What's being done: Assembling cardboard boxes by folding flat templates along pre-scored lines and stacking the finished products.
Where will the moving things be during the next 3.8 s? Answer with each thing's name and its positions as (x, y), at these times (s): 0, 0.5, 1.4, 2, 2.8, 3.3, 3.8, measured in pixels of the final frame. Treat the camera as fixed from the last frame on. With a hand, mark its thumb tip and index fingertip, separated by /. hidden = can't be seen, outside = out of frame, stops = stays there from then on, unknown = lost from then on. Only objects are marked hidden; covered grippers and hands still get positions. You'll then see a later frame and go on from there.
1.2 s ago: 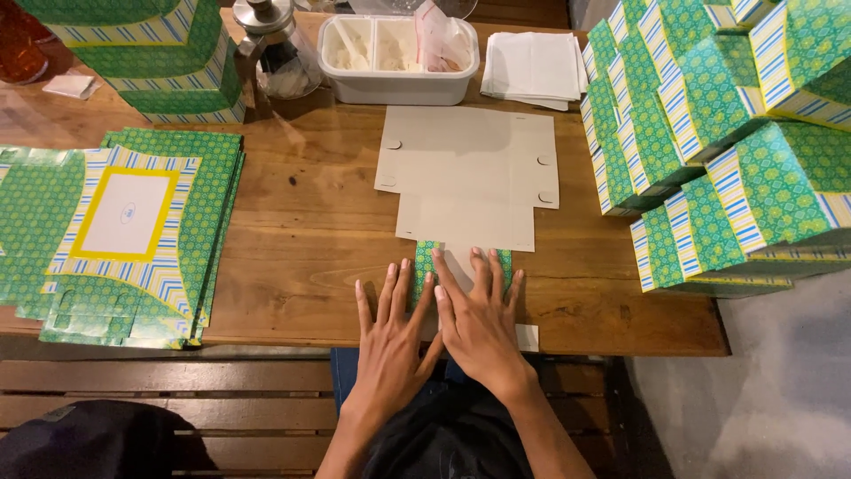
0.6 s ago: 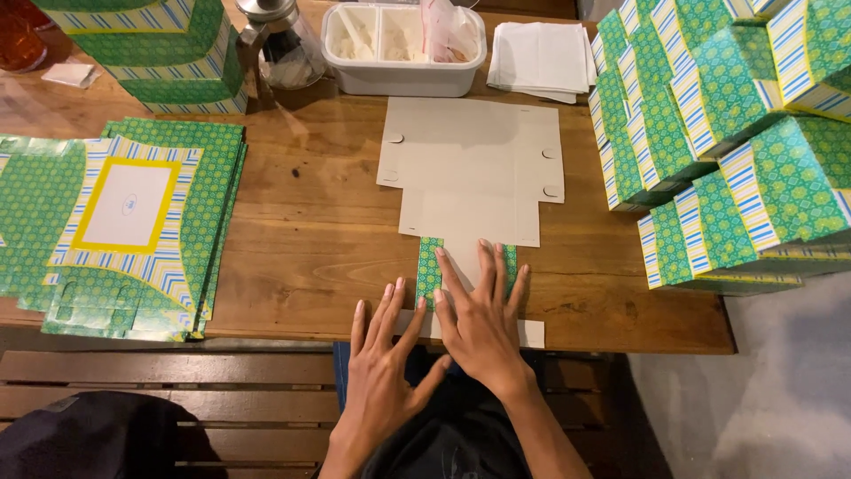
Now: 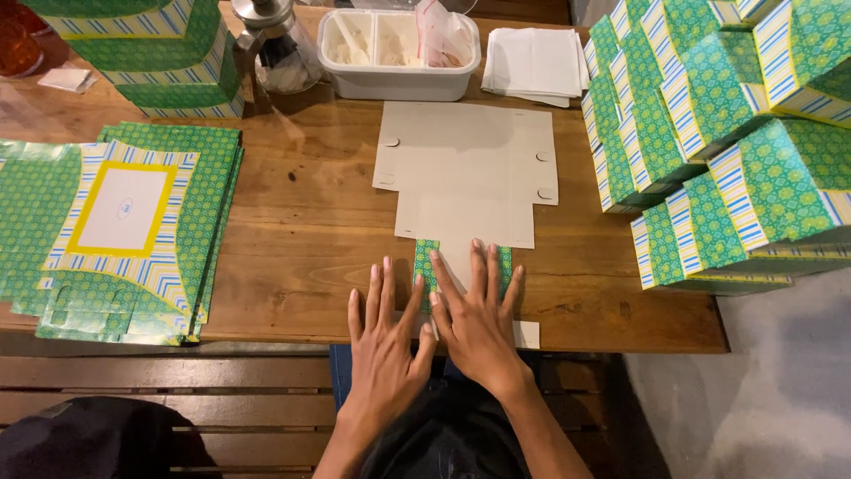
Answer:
left hand: (427, 324)/(424, 273) (448, 278)/(426, 237) (437, 328)/(417, 276) (441, 270)/(428, 225) (431, 350)/(416, 296) (439, 324)/(424, 272) (448, 284)/(430, 232)

